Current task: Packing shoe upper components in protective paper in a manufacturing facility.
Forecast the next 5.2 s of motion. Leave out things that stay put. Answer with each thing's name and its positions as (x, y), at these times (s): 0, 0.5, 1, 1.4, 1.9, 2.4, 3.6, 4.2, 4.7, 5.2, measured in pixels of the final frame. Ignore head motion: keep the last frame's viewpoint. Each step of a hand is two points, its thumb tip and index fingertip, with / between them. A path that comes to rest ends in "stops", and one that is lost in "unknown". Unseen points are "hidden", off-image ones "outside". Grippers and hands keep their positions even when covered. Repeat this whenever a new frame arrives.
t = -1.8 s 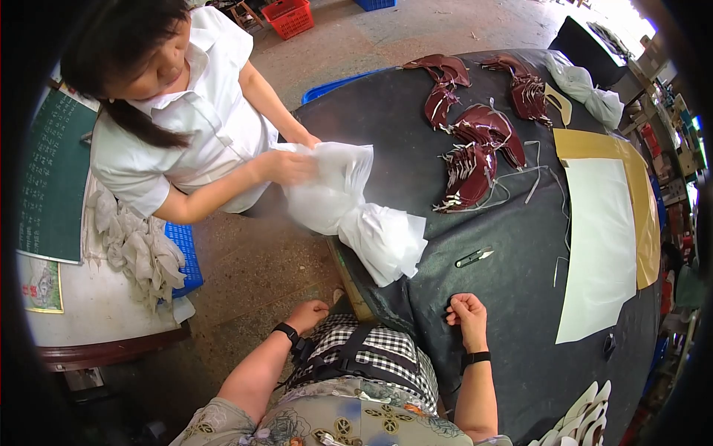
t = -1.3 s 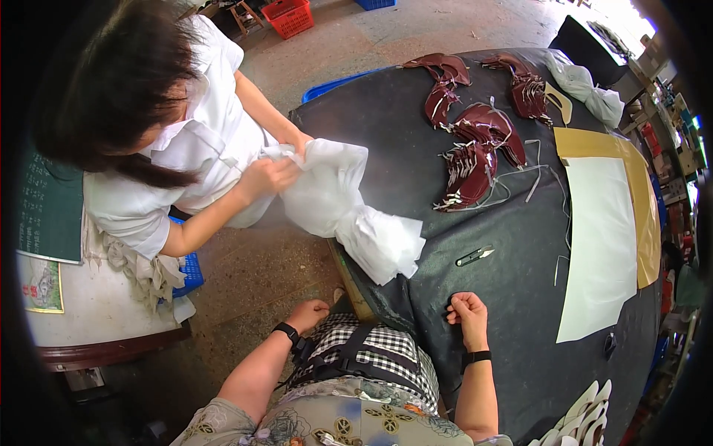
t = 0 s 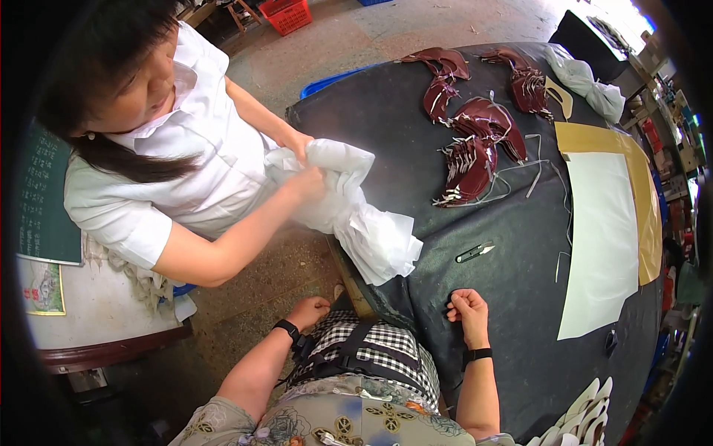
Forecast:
thin grey-white tying strip: (500, 172) (500, 172) (500, 172) (500, 172) (500, 172) (500, 172) (503, 199) (432, 215) stops
left hand: (327, 310)/(327, 306) (328, 309)/(327, 305) (328, 308)/(327, 304) (331, 308)/(330, 303) (316, 307)/(317, 301) (310, 309)/(311, 303) (308, 310)/(312, 305) (315, 313)/(315, 309) (312, 312)/(313, 307) (294, 322)/(295, 317)

